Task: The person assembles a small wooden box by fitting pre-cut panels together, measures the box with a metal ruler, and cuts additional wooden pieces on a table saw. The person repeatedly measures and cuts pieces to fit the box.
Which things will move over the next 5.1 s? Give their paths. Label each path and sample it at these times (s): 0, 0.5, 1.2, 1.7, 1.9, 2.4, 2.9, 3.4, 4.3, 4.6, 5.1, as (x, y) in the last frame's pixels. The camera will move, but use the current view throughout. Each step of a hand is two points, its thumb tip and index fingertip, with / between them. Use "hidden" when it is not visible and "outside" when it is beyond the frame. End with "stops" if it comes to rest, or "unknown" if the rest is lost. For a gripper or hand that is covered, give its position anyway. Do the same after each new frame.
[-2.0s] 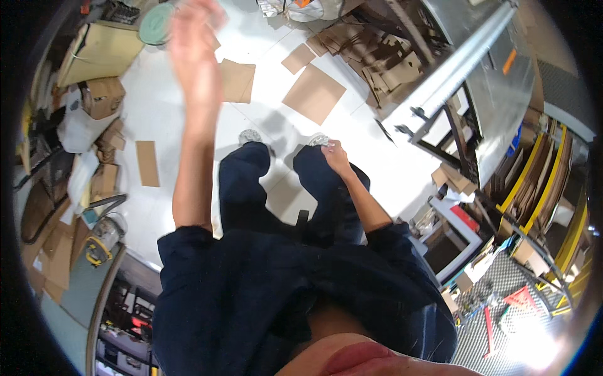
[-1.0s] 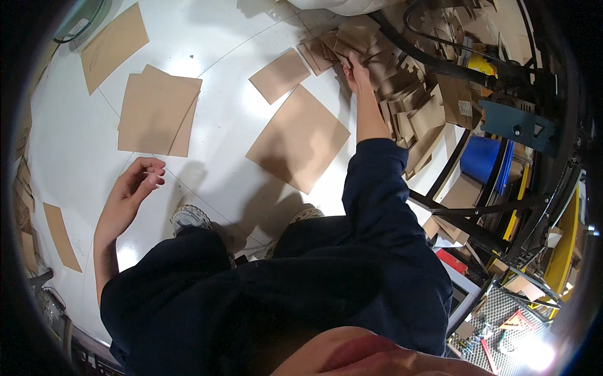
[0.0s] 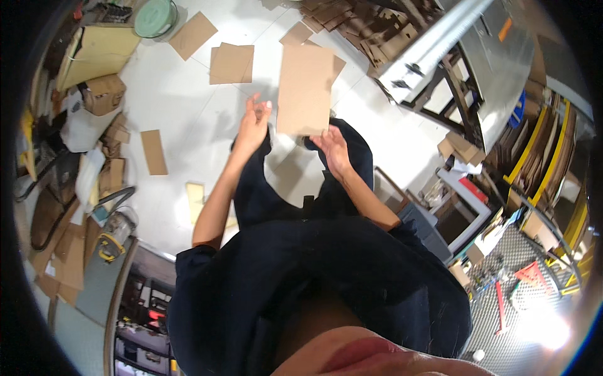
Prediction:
flat MDF panel: (305, 89) (458, 214) (491, 223) (466, 293) (452, 296) (451, 286) (469, 285) (498, 181) (485, 71) stops
aluminium saw fence with scale: (438, 42) (438, 42) (438, 42) (438, 42) (438, 42) (438, 42) (438, 42) (438, 42) (456, 17) (451, 17) (448, 17)
left hand: (268, 105)/(259, 95) (450, 216)/(460, 180) (496, 217)/(504, 199) (475, 268)/(477, 263) (461, 257)/(461, 252) (461, 256)/(459, 250) (464, 248)/(462, 244) (468, 153)/(467, 146) outside outside outside
right hand: (326, 128)/(321, 125) (411, 252)/(412, 246) (470, 242)/(468, 233) (452, 302)/(452, 299) (442, 302)/(442, 300) (441, 292)/(440, 289) (456, 291)/(456, 286) (493, 204)/(488, 195) (481, 78)/(486, 79) (420, 44)/(418, 53) (416, 40)/(414, 53)

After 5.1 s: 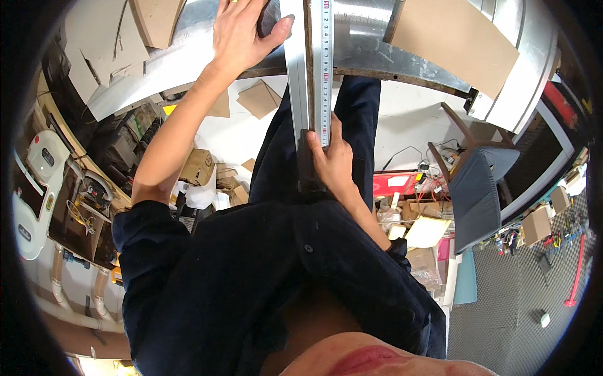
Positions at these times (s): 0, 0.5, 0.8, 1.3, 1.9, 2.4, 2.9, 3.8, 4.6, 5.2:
flat MDF panel: (454, 42) (454, 42) (454, 42) (454, 42) (454, 42) (454, 42) (458, 34) (427, 9) outside outside
aluminium saw fence with scale: (309, 56) (312, 58) (311, 61) (309, 64) (309, 65) (309, 64) outside stops
left hand: (279, 24)/outside (291, 22)/outside (288, 22)/outside (290, 23)/outside (292, 24)/outside (290, 23)/outside (172, 108)/(181, 99) (284, 64)/(269, 41) (384, 2)/outside outside
right hand: (307, 133)/(333, 109) (304, 127)/(333, 95) (305, 128)/(333, 96) (304, 128)/(332, 97) (306, 126)/(327, 103) (309, 125)/(331, 104) (455, 70)/(477, 54) (443, 55)/(464, 31) (522, 49)/(531, 41) (519, 50)/(531, 43)

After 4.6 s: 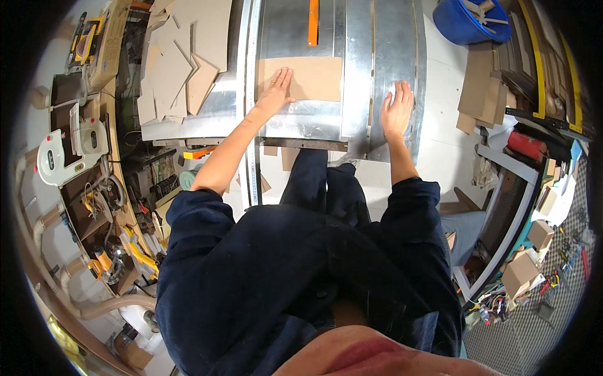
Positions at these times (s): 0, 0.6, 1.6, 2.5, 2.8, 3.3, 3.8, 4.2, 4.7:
flat MDF panel: (300, 79) (301, 54) (291, 6) outside (297, 11) (311, 101) (304, 109) stops
aluminium saw fence with scale: (248, 75) (248, 75) (248, 75) (248, 75) (248, 75) (248, 75) (256, 126) (262, 136) (272, 141)
left hand: (293, 100)/(290, 69) (295, 76)/(290, 48) (296, 26)/(293, 2) outside outside (274, 97)/(287, 81) (244, 109)/(243, 93) (245, 111)/(244, 95) (255, 112)/(252, 94)
right hand: (391, 93)/(398, 82) (391, 96)/(398, 83) (390, 97)/(398, 85) (390, 98)/(397, 85) (394, 100)/(402, 87) (392, 93)/(399, 82) (256, 175)/(273, 162) (249, 165)/(271, 156) (259, 167)/(279, 161)

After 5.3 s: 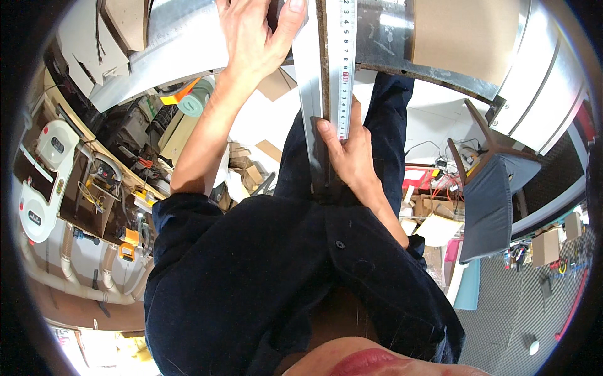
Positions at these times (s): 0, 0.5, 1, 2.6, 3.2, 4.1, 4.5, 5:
flat MDF panel: (464, 38) (464, 38) (464, 38) hidden hidden hidden hidden (542, 296)
right hand: (316, 121)/(348, 91) (317, 119)/(339, 102) (317, 118)/(338, 107) (538, 60)/(549, 53) (546, 73)/(552, 62) unknown

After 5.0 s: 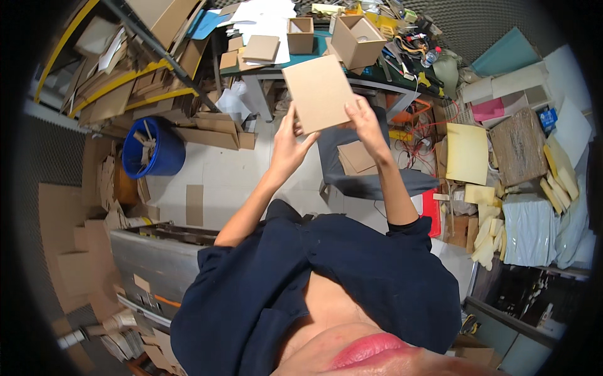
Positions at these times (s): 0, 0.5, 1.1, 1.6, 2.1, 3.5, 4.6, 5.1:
flat MDF panel: (320, 94) (364, 35) (363, 39) (359, 38) (359, 36) (361, 34) hidden hidden
small open wooden box: (301, 35) (301, 35) (301, 35) (301, 35) (301, 35) (301, 35) (298, 52) (301, 61)
metal ruler: hidden hidden (379, 22) (379, 22) (379, 22) (379, 22) (374, 53) (425, 67)
left hand: (317, 133)/(294, 102) (361, 59)/(354, 39) (349, 35)/(335, 23) (347, 40)/(335, 24) (345, 43)/(332, 25) (348, 43)/(334, 25) (293, 48)/(280, 42) (295, 57)/(295, 49)
right hand: (345, 106)/(341, 99) (390, 45)/(391, 45) (384, 43)/(384, 43) (380, 43)/(380, 44) (379, 43)/(380, 42) (380, 43)/(382, 37) (375, 70)/(378, 71) (422, 77)/(421, 82)

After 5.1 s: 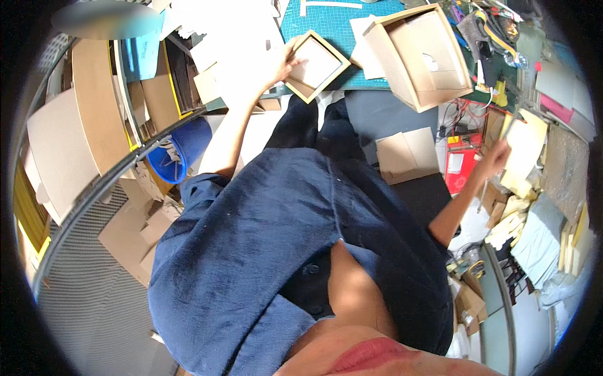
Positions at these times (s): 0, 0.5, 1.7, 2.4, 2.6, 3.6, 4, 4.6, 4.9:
small open wooden box: (316, 66) (318, 74) (307, 76) stops
metal ruler: (512, 130) (356, 106) (351, 89) (349, 87) (349, 87) (354, 96) (349, 87) stops
left hand: (304, 61)/(300, 37) (314, 59)/(314, 42) (302, 52)/(305, 46) stops
right hand: (500, 140)/(496, 139) (368, 141)/(381, 146) (366, 141)/(382, 138) (369, 141)/(383, 137) (370, 141)/(383, 137) stops

